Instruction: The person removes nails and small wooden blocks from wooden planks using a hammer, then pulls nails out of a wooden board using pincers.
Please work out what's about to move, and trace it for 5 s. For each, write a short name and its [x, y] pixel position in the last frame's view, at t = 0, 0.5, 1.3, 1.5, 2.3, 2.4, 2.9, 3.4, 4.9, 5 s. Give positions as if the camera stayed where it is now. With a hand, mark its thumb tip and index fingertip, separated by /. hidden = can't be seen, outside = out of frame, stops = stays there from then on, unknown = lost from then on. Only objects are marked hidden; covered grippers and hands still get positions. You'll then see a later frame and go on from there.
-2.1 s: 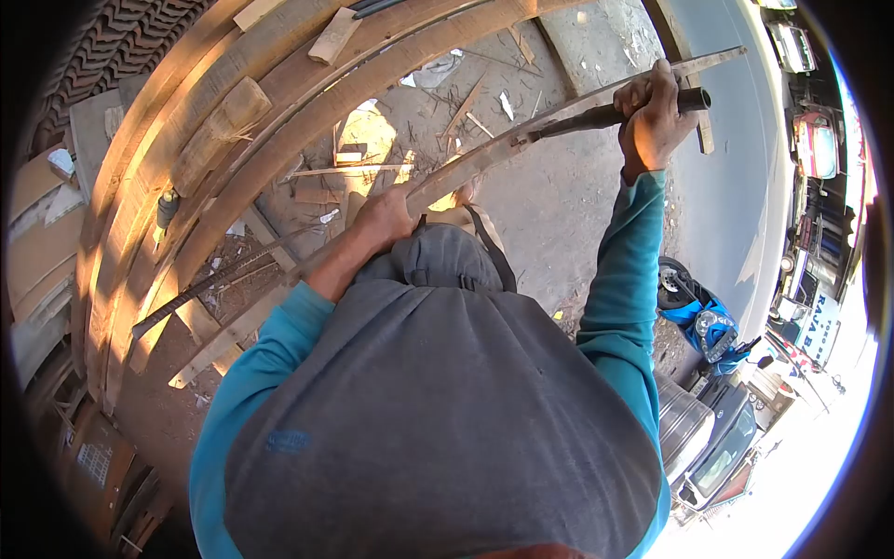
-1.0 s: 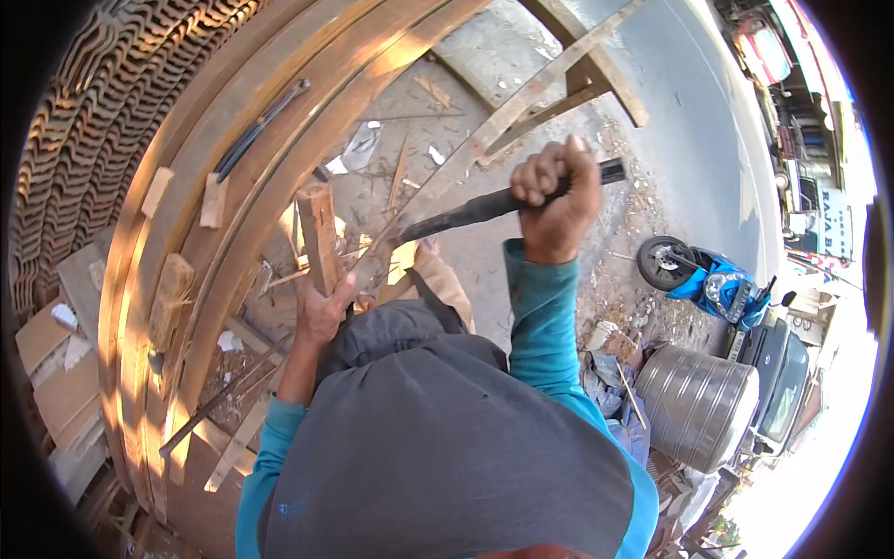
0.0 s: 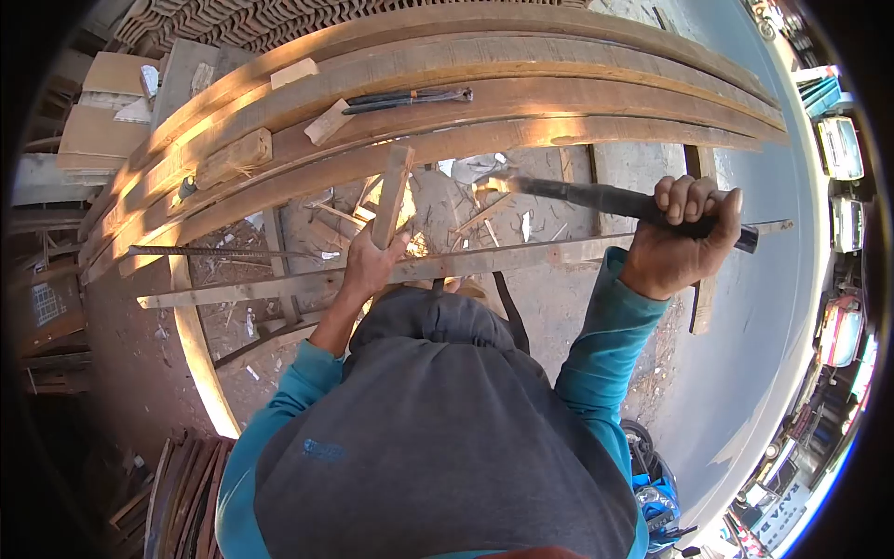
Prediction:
claw hammer with dark handle: [612, 200] [512, 40] [503, 47] [509, 63] stops
rectangular wooden block: [391, 200] [327, 178] [346, 42] [348, 40] [346, 49] stops
black metal pincers: [409, 99] [409, 99] [409, 99] [407, 109] [434, 148] [438, 151] [482, 235] [582, 300] [668, 297] [670, 299]
long narrow wooden board: [454, 263] [454, 263] [454, 263] [454, 263] [454, 263] [454, 263] [454, 263] [454, 263] [598, 242] [596, 245]
left hand: [407, 236]/[393, 229] [330, 214]/[314, 189] [343, 73]/[325, 46] [344, 71]/[328, 43] [385, 165]/[386, 115] [388, 155]/[390, 112] [475, 176]/[460, 144] [622, 321]/[608, 315] [583, 275]/[598, 243] [583, 275]/[598, 242]
right hand: [732, 200]/[703, 211] [557, 76]/[527, 70] [537, 92]/[518, 92] [403, 98]/[422, 85] [417, 142]/[439, 125] [411, 165]/[436, 139] [482, 277]/[505, 251] [592, 332]/[599, 311] [692, 312]/[684, 291] [694, 308]/[685, 291]

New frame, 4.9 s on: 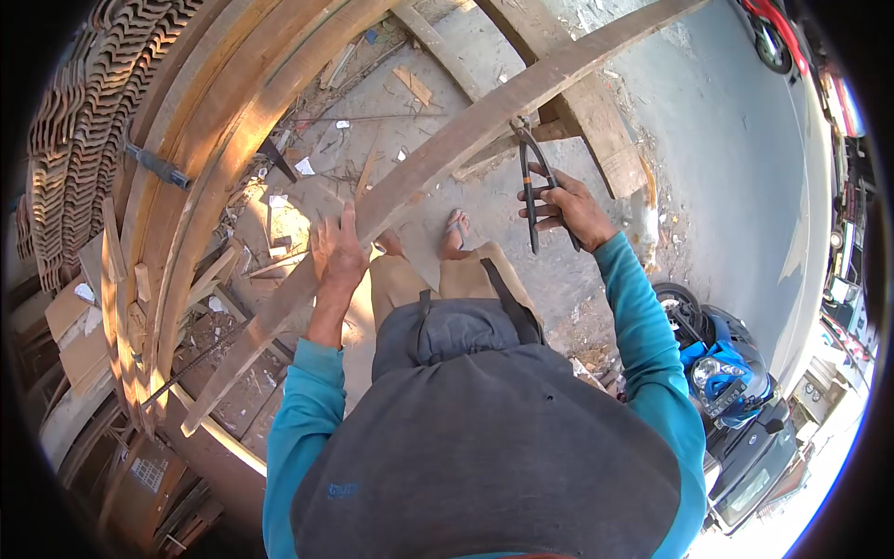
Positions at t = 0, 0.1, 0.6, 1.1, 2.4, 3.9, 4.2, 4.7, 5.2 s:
black metal pincers: [538, 176] [545, 177] [557, 167] [542, 171] [546, 174] [523, 176] [519, 176] [534, 178] [510, 173]
right hand: [551, 197]/[533, 168] [556, 188]/[538, 164] [570, 171]/[550, 156] [532, 173]/[536, 195] [567, 197]/[547, 177] [510, 184]/[506, 209] [513, 187]/[505, 204] [525, 183]/[523, 207] [499, 172]/[492, 200]

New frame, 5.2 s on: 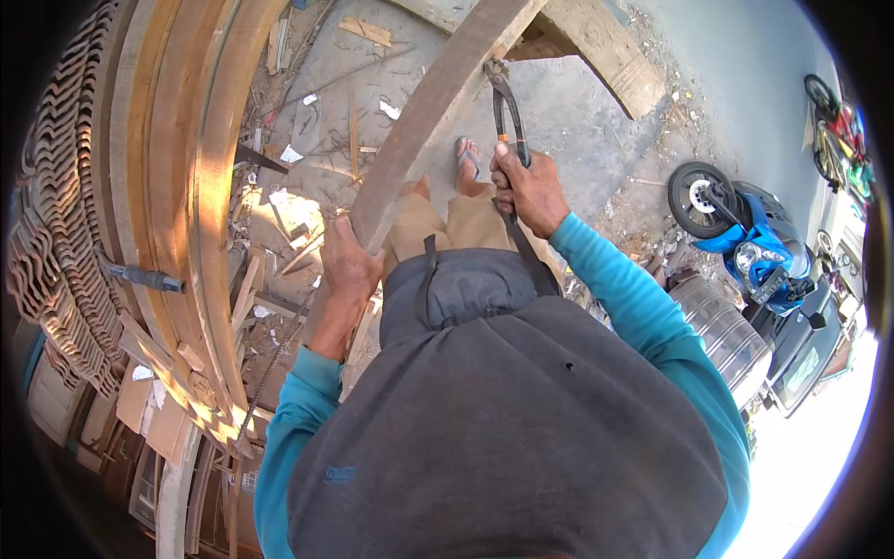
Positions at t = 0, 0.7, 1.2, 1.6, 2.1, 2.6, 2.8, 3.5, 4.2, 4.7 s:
black metal pincers: [510, 130] [499, 134] [543, 121] [521, 128] [484, 137] [554, 121] [514, 136] [459, 198] [601, 113] [572, 144]
long narrow wooden board: [419, 123] [419, 120] [422, 130] [420, 130] [410, 137] [421, 137] [415, 134] [382, 162] [426, 76] [407, 118]
left hand: [379, 249]/[348, 218] [379, 248]/[349, 219] [382, 248]/[352, 224] [381, 246]/[351, 223] [378, 248]/[351, 222] [384, 246]/[353, 224] [381, 247]/[351, 223] [362, 252]/[330, 199] [423, 135]/[386, 103] [407, 166]/[382, 127]
right hand: [498, 143]/[498, 173] [493, 162]/[483, 156] [541, 138]/[547, 164] [513, 148]/[519, 173] [470, 162]/[463, 167] [552, 131]/[542, 153] [503, 143]/[498, 168] [451, 216]/[453, 201] [599, 118]/[585, 112] [570, 156]/[561, 139]

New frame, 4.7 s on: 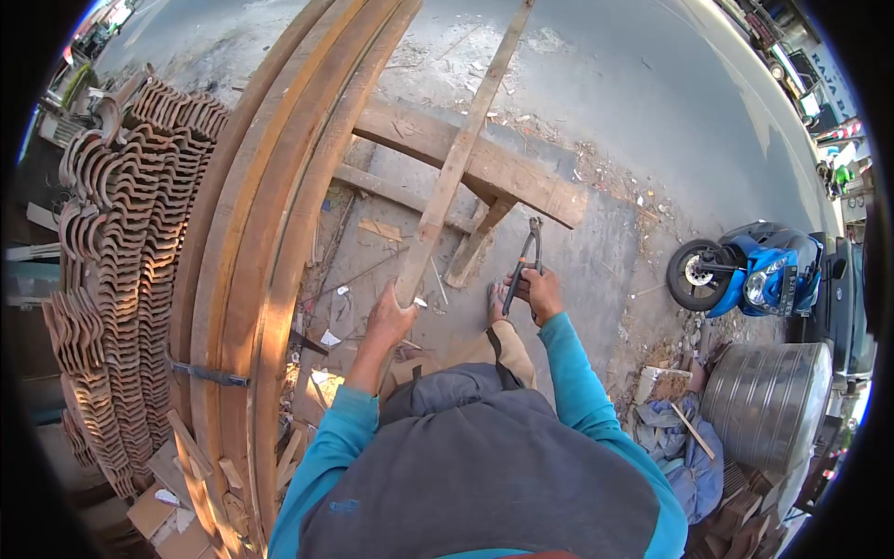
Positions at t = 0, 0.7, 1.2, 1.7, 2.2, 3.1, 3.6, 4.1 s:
black metal pincers: [527, 263] [565, 241] [553, 255] [541, 180] [541, 171] [550, 163] stops
long narrow wooden board: [412, 273] [428, 251] [436, 264] [442, 268] [444, 265] [453, 259] stops
left hand: [416, 305]/[397, 282] [433, 290]/[393, 259] [439, 299]/[414, 262] [440, 329]/[415, 285] [440, 330]/[416, 284] [442, 333]/[415, 291] stops
right hand: [526, 271]/[520, 264] [568, 255]/[558, 250] [554, 268]/[544, 261] [539, 199]/[531, 192] [545, 184]/[535, 180] [567, 161]/[545, 162] stops

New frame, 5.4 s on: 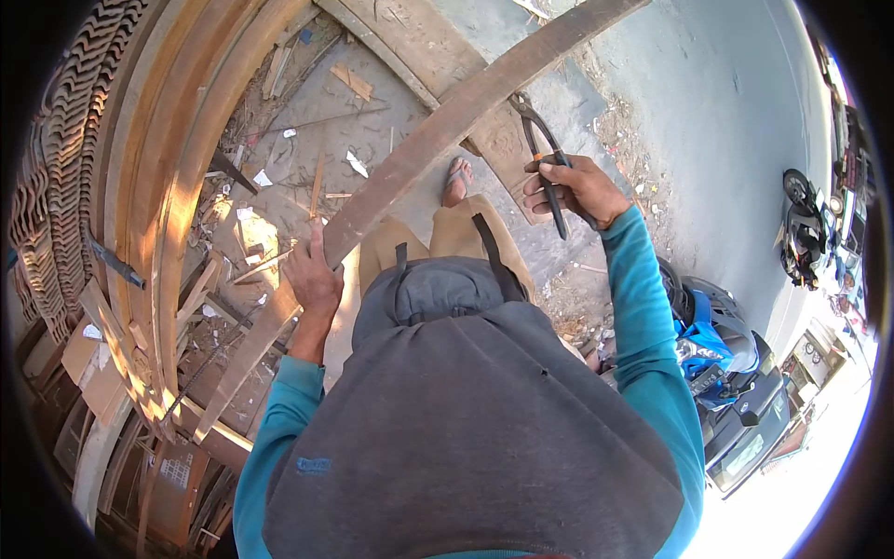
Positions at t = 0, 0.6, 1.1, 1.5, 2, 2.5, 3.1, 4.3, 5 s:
black metal pincers: [545, 155] [535, 154] [469, 140] [529, 161] [529, 158] [346, 197] [537, 157] [549, 146] [554, 145]
long narrow wooden board: [387, 182] [381, 192] [368, 197] [382, 193] [379, 197] [362, 213] [381, 189] stops
right hand: [543, 165]/[527, 170] [526, 160]/[521, 182] [454, 141]/[443, 148] [530, 175]/[507, 165] [520, 163]/[517, 178] [355, 206]/[346, 200] [557, 184]/[531, 159] [559, 156]/[537, 141] [565, 156]/[541, 160]

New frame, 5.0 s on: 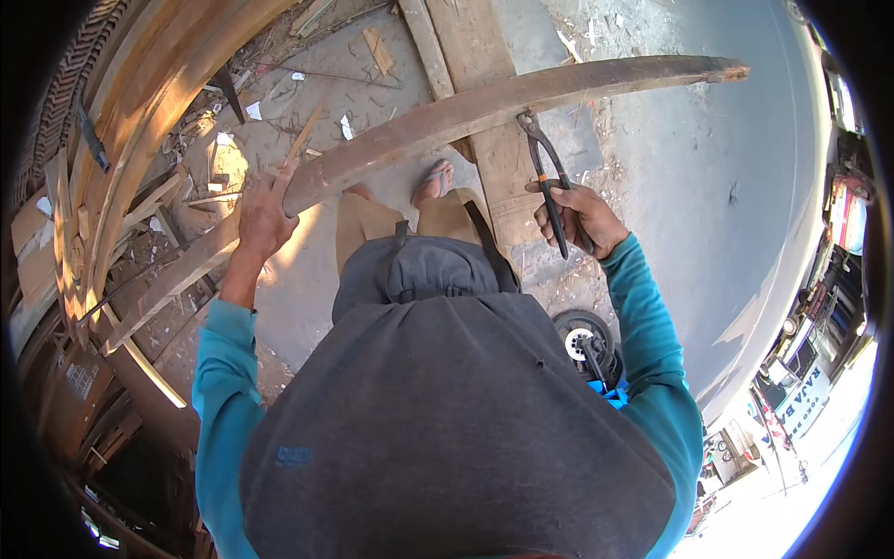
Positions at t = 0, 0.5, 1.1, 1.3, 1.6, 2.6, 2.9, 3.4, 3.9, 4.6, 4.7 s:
black metal pincers: [549, 175] [531, 176] [498, 177] [539, 180] [508, 179] [292, 232] [244, 253] [197, 306] [169, 317] [169, 331] [172, 330]
long narrow wooden board: [359, 155] [362, 170] [364, 164] [368, 159] [368, 155] [215, 227] [215, 227] [215, 227] [193, 247] [199, 259] [199, 260]
left hand: [292, 216]/[293, 159] [296, 215]/[296, 161] [293, 216]/[295, 161] [294, 217]/[295, 160] [292, 215]/[295, 158] [251, 296]/[249, 277] [225, 327]/[226, 314] [184, 348]/[179, 338] [135, 315]/[124, 294] [142, 317]/[133, 299] [143, 318]/[132, 300]
right hand: [556, 188]/[530, 185] [518, 185]/[518, 205] [485, 182]/[478, 181] [538, 187]/[520, 186] [499, 178]/[486, 189] [283, 238]/[293, 231] [238, 260]/[247, 252] [193, 316]/[201, 302] [170, 332]/[173, 315] [167, 344]/[174, 327] [169, 341]/[177, 327]

